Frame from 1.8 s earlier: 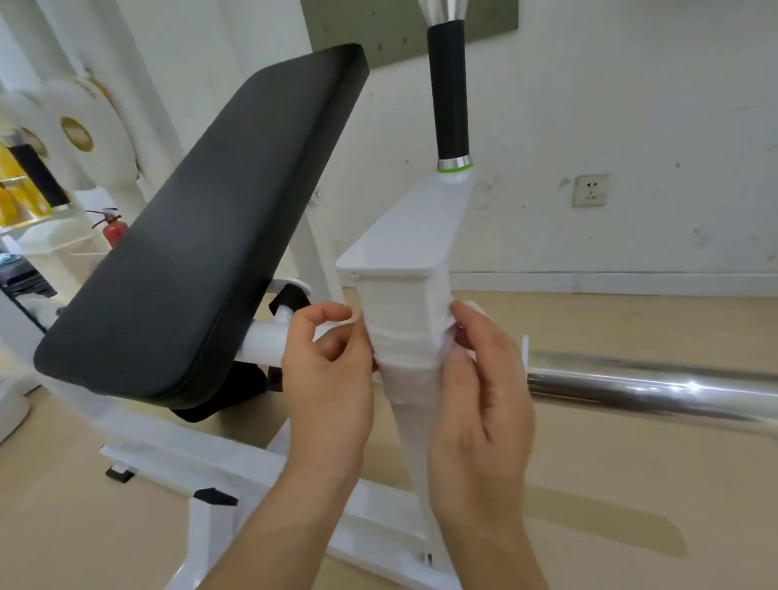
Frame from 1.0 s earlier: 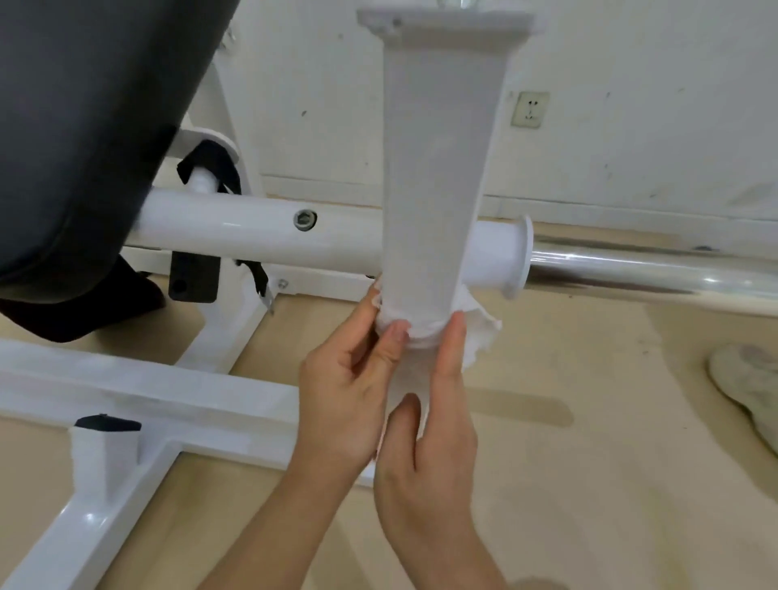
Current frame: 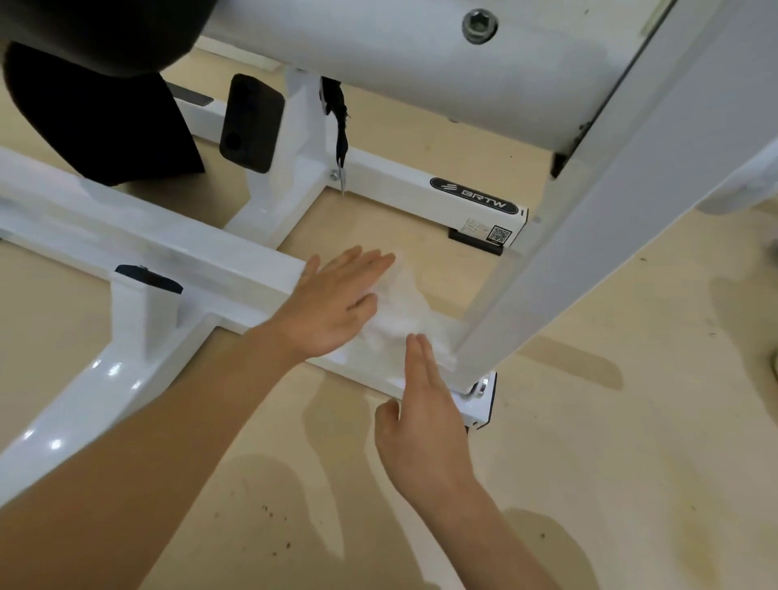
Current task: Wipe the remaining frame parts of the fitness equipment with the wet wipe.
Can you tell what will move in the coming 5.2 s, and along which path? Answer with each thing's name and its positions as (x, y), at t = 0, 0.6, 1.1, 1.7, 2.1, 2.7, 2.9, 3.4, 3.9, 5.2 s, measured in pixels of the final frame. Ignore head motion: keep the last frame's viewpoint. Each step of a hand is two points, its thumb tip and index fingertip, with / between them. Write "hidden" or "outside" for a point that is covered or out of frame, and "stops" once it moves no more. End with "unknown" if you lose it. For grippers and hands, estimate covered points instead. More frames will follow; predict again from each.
white wet wipe: (395, 314) (422, 342) (414, 351) (377, 332) (352, 319) (352, 376) (346, 367) (248, 310) (287, 325) (91, 388)
left hand: (372, 292)/(391, 256) (387, 341)/(417, 297) (406, 342)/(410, 309) (212, 279)/(213, 231) (337, 317)/(362, 274) (343, 358)/(326, 351) (344, 352)/(324, 356) (250, 354)/(265, 322) (276, 371)/(288, 318) (84, 375)/(94, 366)
right hand: (400, 396)/(414, 323) (426, 400)/(397, 370) (408, 365)/(387, 332) (314, 311)/(344, 279) (348, 363)/(344, 308) (380, 393)/(388, 367) (342, 411)/(358, 357) (262, 374)/(259, 315) (287, 380)/(294, 322) (89, 425)/(55, 377)

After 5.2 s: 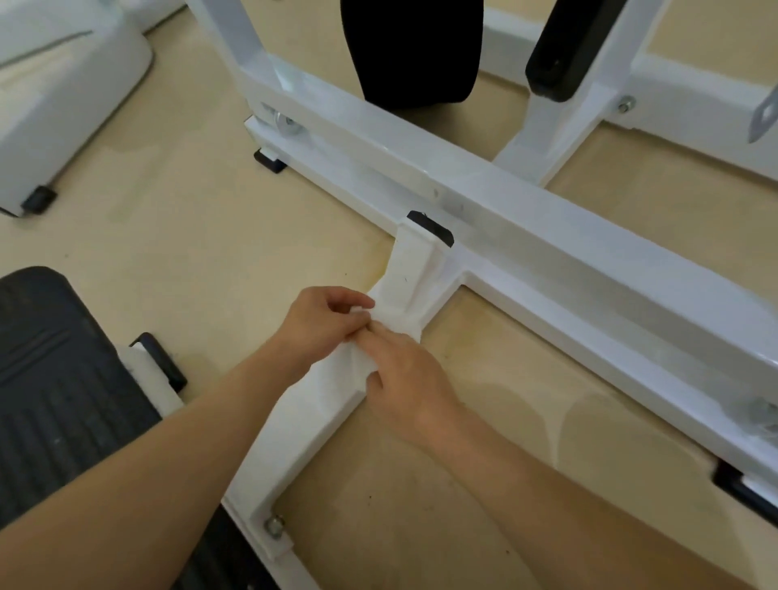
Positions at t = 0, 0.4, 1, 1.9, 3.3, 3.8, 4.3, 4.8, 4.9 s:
white wet wipe: (371, 331) (380, 320) (386, 319) (241, 429) (425, 200) (447, 130) (489, 157) (739, 343) (617, 212)
left hand: (365, 316)/(372, 309) (360, 303)/(370, 292) (383, 343)/(383, 315) (302, 431)/(259, 376) (420, 198)/(421, 225) (439, 120)/(433, 132) (510, 151)/(484, 120) (764, 297)/(752, 252) (641, 219)/(615, 200)
right hand: (370, 367)/(347, 314) (368, 385)/(361, 331) (420, 396)/(403, 333) (341, 464)/(329, 386) (429, 294)/(430, 226) (532, 236)/(497, 195) (579, 251)/(550, 205) (776, 363)/(760, 312) (753, 365)/(731, 312)

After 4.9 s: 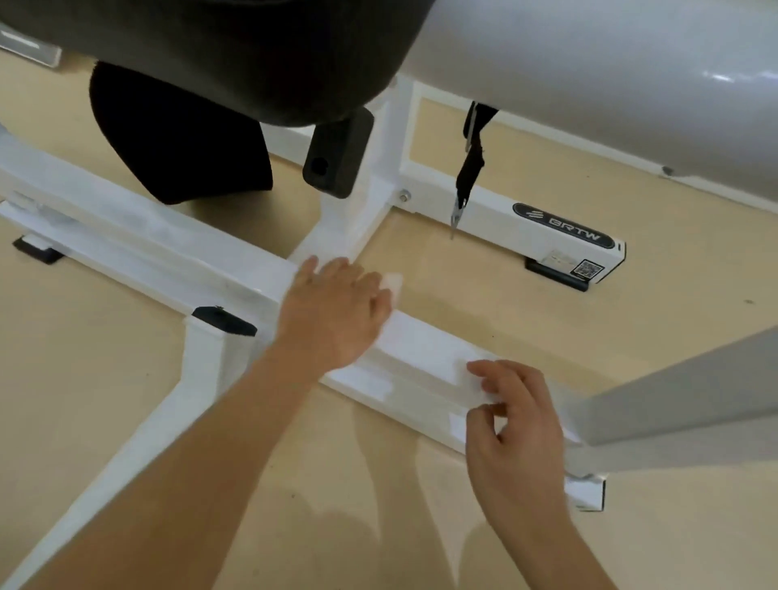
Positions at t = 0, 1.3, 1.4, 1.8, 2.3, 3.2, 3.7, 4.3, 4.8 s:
white wet wipe: (388, 292) (582, 419) (585, 445) (698, 467) outside outside (631, 470) (604, 466) (684, 530)
left hand: (400, 298)/(389, 281) (572, 464)/(575, 391) (574, 460)/(587, 399) (668, 468)/(703, 440) (715, 575)/outside (659, 520)/(719, 485) (653, 529)/(648, 474) (618, 536)/(626, 492) (676, 540)/(697, 547)
right hand: (483, 408)/(460, 370) (598, 538)/(605, 484) (601, 532)/(611, 484) (747, 473)/(682, 463) (775, 507)/outside outside (565, 474)/(634, 414) (600, 465)/(580, 427) (674, 503)/(659, 484)

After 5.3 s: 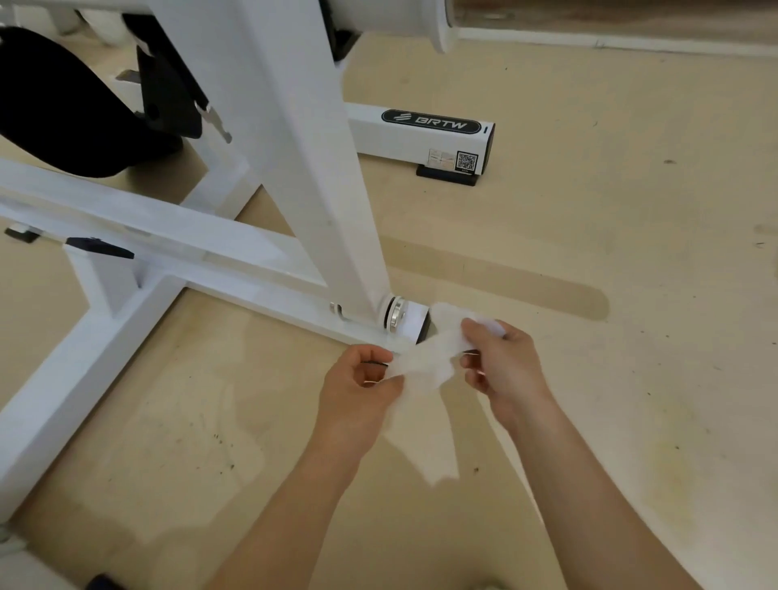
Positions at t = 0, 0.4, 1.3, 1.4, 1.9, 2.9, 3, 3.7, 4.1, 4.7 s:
white wet wipe: (435, 350) (399, 344) (402, 340) (398, 342) (414, 322) (415, 368) (396, 378) (413, 319) (411, 313) (367, 202)
left hand: (404, 380)/(392, 359) (366, 375)/(379, 353) (378, 340)/(371, 337) (380, 338)/(374, 335) (401, 371)/(384, 350) (409, 383)/(413, 389) (384, 369)/(390, 366) (384, 363)/(391, 349) (398, 337)/(397, 348) (279, 314)/(332, 297)
right hand: (458, 327)/(457, 337) (425, 319)/(412, 317) (408, 344)/(417, 300) (404, 332)/(413, 281) (408, 349)/(407, 317) (412, 399)/(416, 373) (409, 397)/(418, 373) (401, 349)/(408, 300) (410, 329)/(407, 301) (288, 240)/(371, 160)

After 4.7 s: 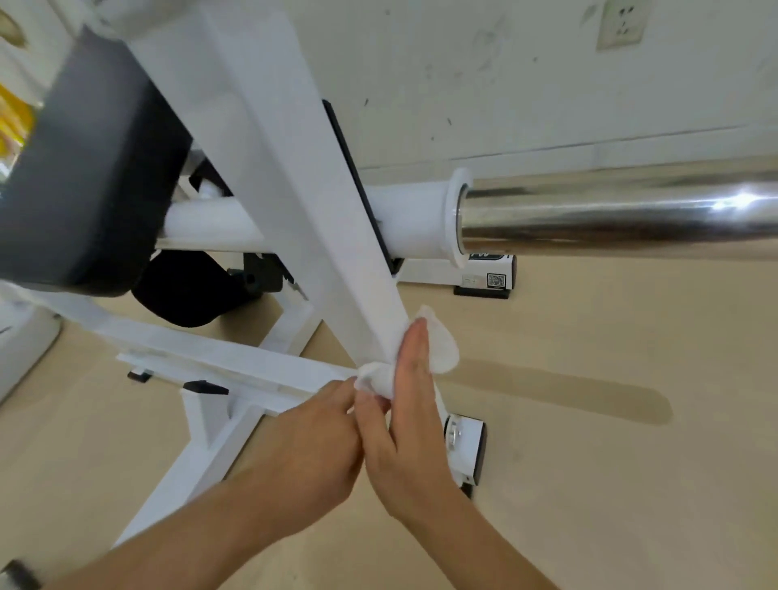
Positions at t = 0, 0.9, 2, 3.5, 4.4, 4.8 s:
white wet wipe: (419, 353) (322, 132) outside (411, 241) (527, 284) (582, 257)
left hand: (358, 447)/(398, 428) (237, 235)/(260, 186) outside (343, 299)/(361, 342) (421, 263)/(438, 206) (470, 268)/(465, 185)
right hand: (366, 391)/(420, 326) (268, 255)/(280, 59) outside (413, 259)/(415, 199) (448, 260)/(477, 222) (483, 252)/(497, 180)

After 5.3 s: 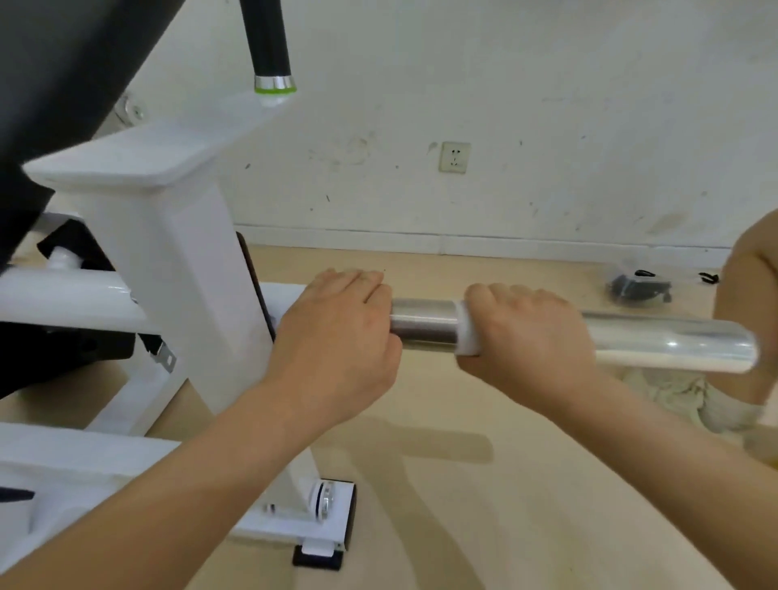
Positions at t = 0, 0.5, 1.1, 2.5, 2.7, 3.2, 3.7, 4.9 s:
white wet wipe: (467, 328) (466, 332) (652, 344) (527, 300) (507, 296) (417, 339) (406, 305) (535, 324)
left hand: (379, 325)/(370, 314) (445, 294)/(429, 311) (546, 295)/(524, 320) (665, 265)/(621, 232) (611, 291)/(566, 248) (430, 249)/(440, 274) (489, 296)/(469, 330) (421, 324)/(411, 304)
right hand: (468, 347)/(479, 322) (454, 354)/(482, 334) (628, 301)/(657, 337) (557, 289)/(552, 302) (561, 266)/(543, 283) (495, 293)/(534, 310) (501, 289)/(526, 305) (428, 306)/(405, 290)

